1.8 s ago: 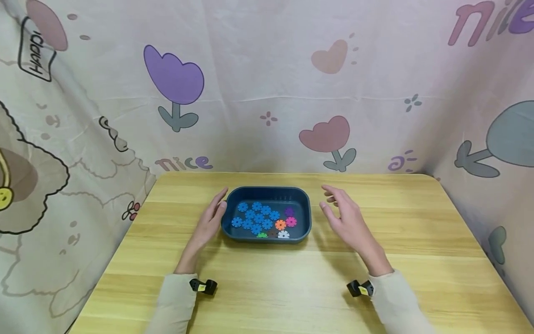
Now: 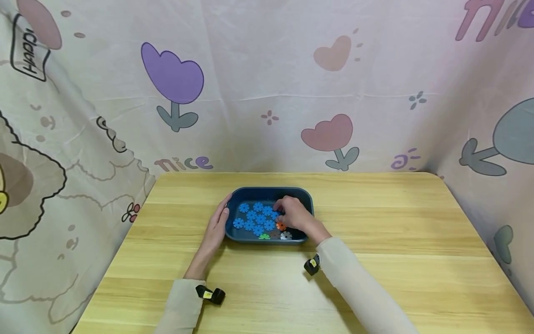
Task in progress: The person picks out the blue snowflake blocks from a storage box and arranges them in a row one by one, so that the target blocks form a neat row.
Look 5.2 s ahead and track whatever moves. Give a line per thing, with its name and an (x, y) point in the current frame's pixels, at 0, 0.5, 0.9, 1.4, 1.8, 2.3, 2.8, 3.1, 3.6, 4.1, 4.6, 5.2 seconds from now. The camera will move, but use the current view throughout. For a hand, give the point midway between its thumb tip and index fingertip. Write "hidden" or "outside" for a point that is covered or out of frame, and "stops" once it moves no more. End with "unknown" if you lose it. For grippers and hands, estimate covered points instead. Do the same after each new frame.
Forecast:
blue snowflake block: (275, 215) (275, 215) (279, 205) (297, 200) (322, 197) (328, 203) (324, 211) stops
right hand: (269, 216) (271, 211) (274, 203) (294, 199) (318, 197) (325, 206) (321, 212) (320, 214) (319, 214) (319, 214) (315, 203) (283, 207)

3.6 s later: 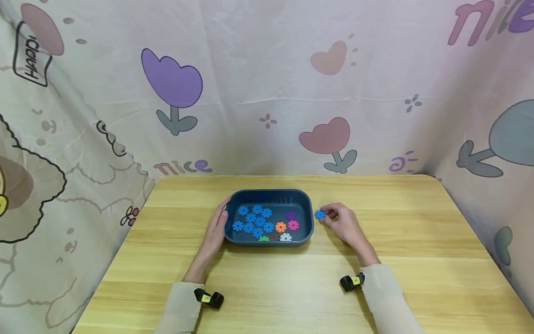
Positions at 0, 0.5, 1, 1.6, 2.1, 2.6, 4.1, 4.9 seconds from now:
blue snowflake block: (269, 226) (269, 226) (269, 226) (269, 226) (269, 226) (267, 226) (286, 209) (305, 208)
right hand: (318, 216) (318, 216) (314, 205) (282, 209) (263, 218) (261, 226) (281, 210) (302, 210)

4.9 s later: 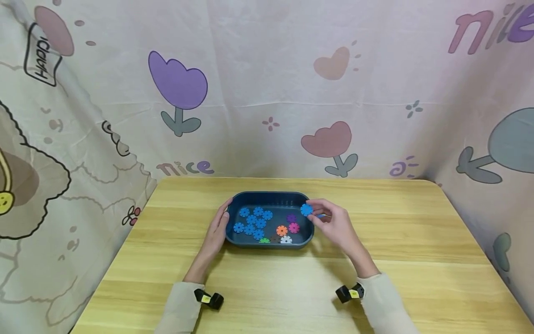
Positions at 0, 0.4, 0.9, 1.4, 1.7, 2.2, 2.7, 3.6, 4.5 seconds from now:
blue snowflake block: (306, 210) (322, 205) (333, 212) (332, 217) (331, 218) (331, 217) (331, 218) hidden (331, 218)
right hand: (303, 212) (320, 208) (331, 214) (330, 219) (330, 220) (330, 220) (330, 220) (312, 212) (275, 213)

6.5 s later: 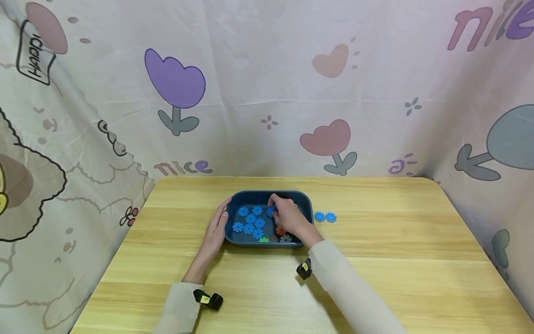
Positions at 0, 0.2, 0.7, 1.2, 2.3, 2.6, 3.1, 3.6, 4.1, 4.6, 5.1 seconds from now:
blue snowflake block: (271, 212) (272, 209) (283, 208) (294, 209) (337, 207) (343, 208) (346, 214) (344, 218) stops
right hand: (264, 210) (266, 209) (275, 208) (288, 209) (333, 209) (340, 211) (344, 216) (341, 219) stops

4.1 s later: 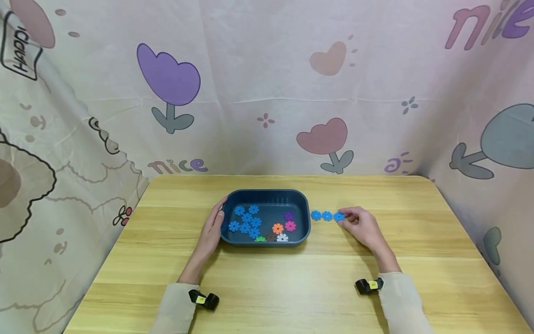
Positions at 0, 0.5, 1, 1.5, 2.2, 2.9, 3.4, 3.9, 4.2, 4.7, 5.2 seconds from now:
right hand: (336, 218) (336, 218) (336, 218) (337, 217) (329, 213) (298, 215) (272, 214) (255, 215) (251, 218) stops

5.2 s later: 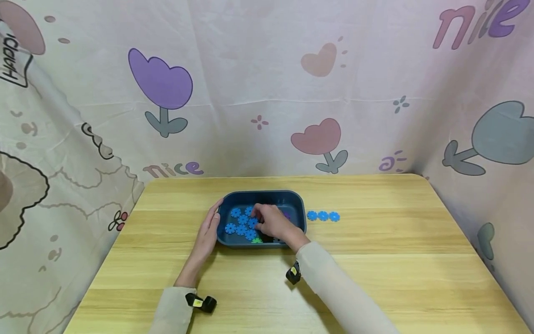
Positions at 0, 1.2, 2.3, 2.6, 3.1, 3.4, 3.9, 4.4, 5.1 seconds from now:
blue snowflake block: (253, 223) (264, 212) (294, 210) (308, 208) (327, 206) (339, 206) (348, 212) (347, 216) (346, 217)
right hand: (247, 223) (259, 211) (290, 213) (305, 210) (325, 208) (336, 208) (346, 214) (346, 218) (345, 219)

